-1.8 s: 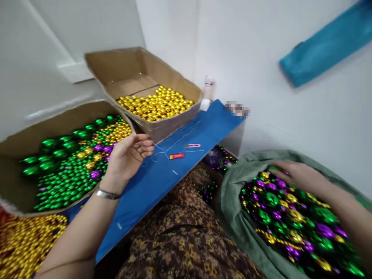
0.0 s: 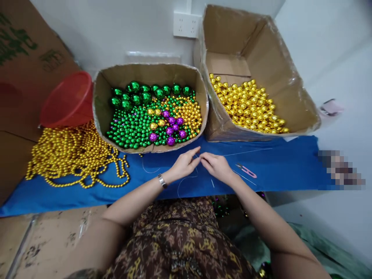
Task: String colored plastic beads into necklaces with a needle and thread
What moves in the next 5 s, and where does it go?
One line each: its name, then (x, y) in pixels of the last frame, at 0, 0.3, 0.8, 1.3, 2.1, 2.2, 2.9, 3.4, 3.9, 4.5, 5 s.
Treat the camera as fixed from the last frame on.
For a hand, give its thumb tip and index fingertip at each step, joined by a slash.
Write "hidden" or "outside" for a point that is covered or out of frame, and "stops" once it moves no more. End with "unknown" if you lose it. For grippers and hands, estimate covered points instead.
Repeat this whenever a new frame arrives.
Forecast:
white thread: (196, 160) (201, 159) (184, 167) (164, 181) (157, 184) (157, 185) (146, 176) (179, 163) (177, 166) (178, 167) (172, 161)
left hand: (201, 159)/(203, 152) (179, 167)/(180, 171) (150, 170)/(153, 171) (139, 183)/(141, 184) (132, 187)/(133, 188) (131, 188)/(133, 188) (135, 180)/(138, 175) (172, 164)/(174, 165) (176, 165)/(177, 164) (176, 168)/(174, 171) (175, 166)/(173, 170)
right hand: (201, 158)/(199, 159) (222, 153)/(221, 155) (236, 163)/(236, 164) (181, 167)/(179, 165) (152, 165)/(154, 164) (152, 167)/(154, 165) (154, 173)/(154, 172) (187, 163)/(183, 163) (181, 171)/(174, 160) (183, 166)/(180, 163) (177, 170)/(173, 165)

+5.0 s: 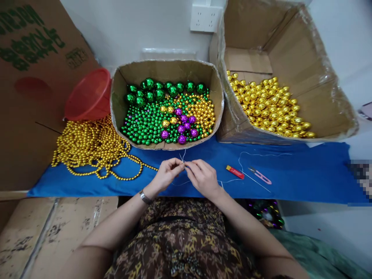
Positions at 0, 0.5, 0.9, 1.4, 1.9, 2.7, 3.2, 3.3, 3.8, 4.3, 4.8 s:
long gold bead strand: (92, 147) (91, 147) (90, 147) (88, 148) (97, 152) (122, 150) (84, 153) (90, 154) (98, 152) (110, 152) (115, 153)
white thread: (184, 159) (184, 162) (191, 160) (183, 162) (204, 177) (208, 180) (212, 183) (214, 181) (216, 181) (220, 180) (216, 175)
left hand: (186, 164)/(184, 168) (185, 165)/(186, 167) (186, 163)/(183, 168) (179, 166)/(180, 166) (167, 172)/(170, 168) (104, 150)/(106, 151) unknown
right hand: (189, 168)/(184, 163) (188, 164)/(185, 166) (202, 152)/(201, 154) (188, 164)/(183, 156) (220, 166)/(225, 171) unknown

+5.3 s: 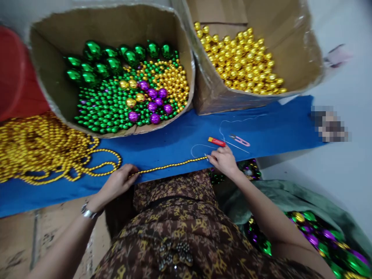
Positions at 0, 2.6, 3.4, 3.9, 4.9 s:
pink thread snips: (240, 141) (238, 134) (271, 124) (165, 140) (208, 114)
long gold bead strand: (49, 151) (35, 150) stops
white thread: (198, 150) (170, 136) (155, 138) (134, 143) (197, 120)
left hand: (139, 173)/(139, 172) (102, 144)/(100, 147) (101, 147)/(99, 150) (100, 150)/(97, 154) (160, 145)/(160, 142)
right hand: (209, 155)/(214, 159) (237, 135)/(235, 132) (266, 125)/(269, 118) (166, 142)/(167, 138) (211, 115)/(214, 118)

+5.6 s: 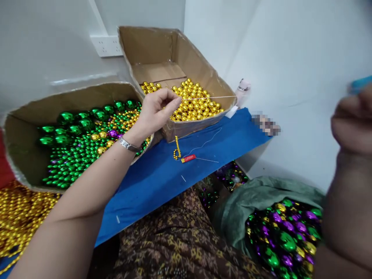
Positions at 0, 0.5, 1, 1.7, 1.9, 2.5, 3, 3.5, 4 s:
pink thread snips: (234, 161) (281, 173) (225, 170) (222, 177) (222, 177) (221, 175) (231, 161) (201, 169) (179, 182)
white thread: (209, 97) (211, 163) (205, 168) (209, 170) (211, 169) (210, 161) (209, 150) (179, 162) (183, 166)
left hand: (182, 100)/(178, 105) (198, 157)/(197, 159) (203, 165)/(200, 167) (211, 164)/(209, 167) (215, 162)/(212, 164) (215, 147)/(211, 150) (210, 147)/(206, 150) (176, 163)/(178, 161) (182, 164)/(181, 168)

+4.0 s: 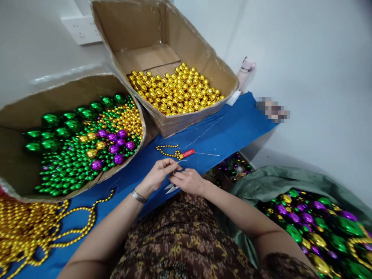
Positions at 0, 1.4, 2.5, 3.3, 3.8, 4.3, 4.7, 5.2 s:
pink thread snips: (172, 188) (184, 173) stops
long beading needle: (208, 154) (198, 145) (166, 177) (166, 178) (166, 180) (165, 182) (162, 187) (159, 189)
white thread: (180, 164) (160, 167) (145, 184) (145, 184) (147, 186) stops
left hand: (178, 164)/(177, 167) (153, 169)/(155, 171) (138, 177)/(142, 176) (138, 177)/(142, 176) stops
right hand: (174, 182)/(170, 180) (204, 152)/(203, 152) (155, 177)/(152, 176) (156, 178)/(151, 178) (154, 179)/(150, 179) (154, 180)/(149, 181) (152, 183)/(144, 184) (150, 185)/(141, 188)

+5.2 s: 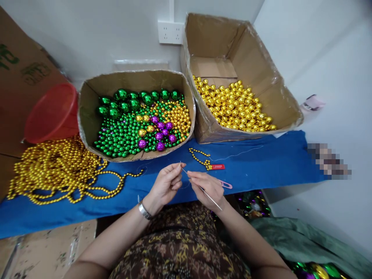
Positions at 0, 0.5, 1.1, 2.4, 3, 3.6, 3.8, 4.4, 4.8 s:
long beading needle: (202, 189) (232, 140) (223, 113) (175, 156) (174, 157) (168, 157) (167, 158) (169, 158) (173, 156)
white thread: (185, 182) (189, 162) (193, 165) (226, 156) stops
small green bead: hidden hidden hidden hidden hidden (148, 145) (147, 146) (156, 149) (179, 161)
left hand: (182, 166)/(184, 167) (180, 164)/(177, 167) (182, 171)/(183, 174) (150, 145)/(152, 144) (151, 144)/(153, 142) (146, 144)/(149, 140) (145, 144)/(149, 141) (147, 140)/(155, 140) (156, 129)/(153, 126)
right hand: (192, 181)/(189, 181) (223, 142)/(217, 141) (215, 135)/(209, 137) (188, 167)/(182, 163) (185, 169)/(180, 166) (181, 169)/(176, 166) (180, 170)/(175, 167) (181, 167)/(176, 165) (183, 166)/(180, 164)

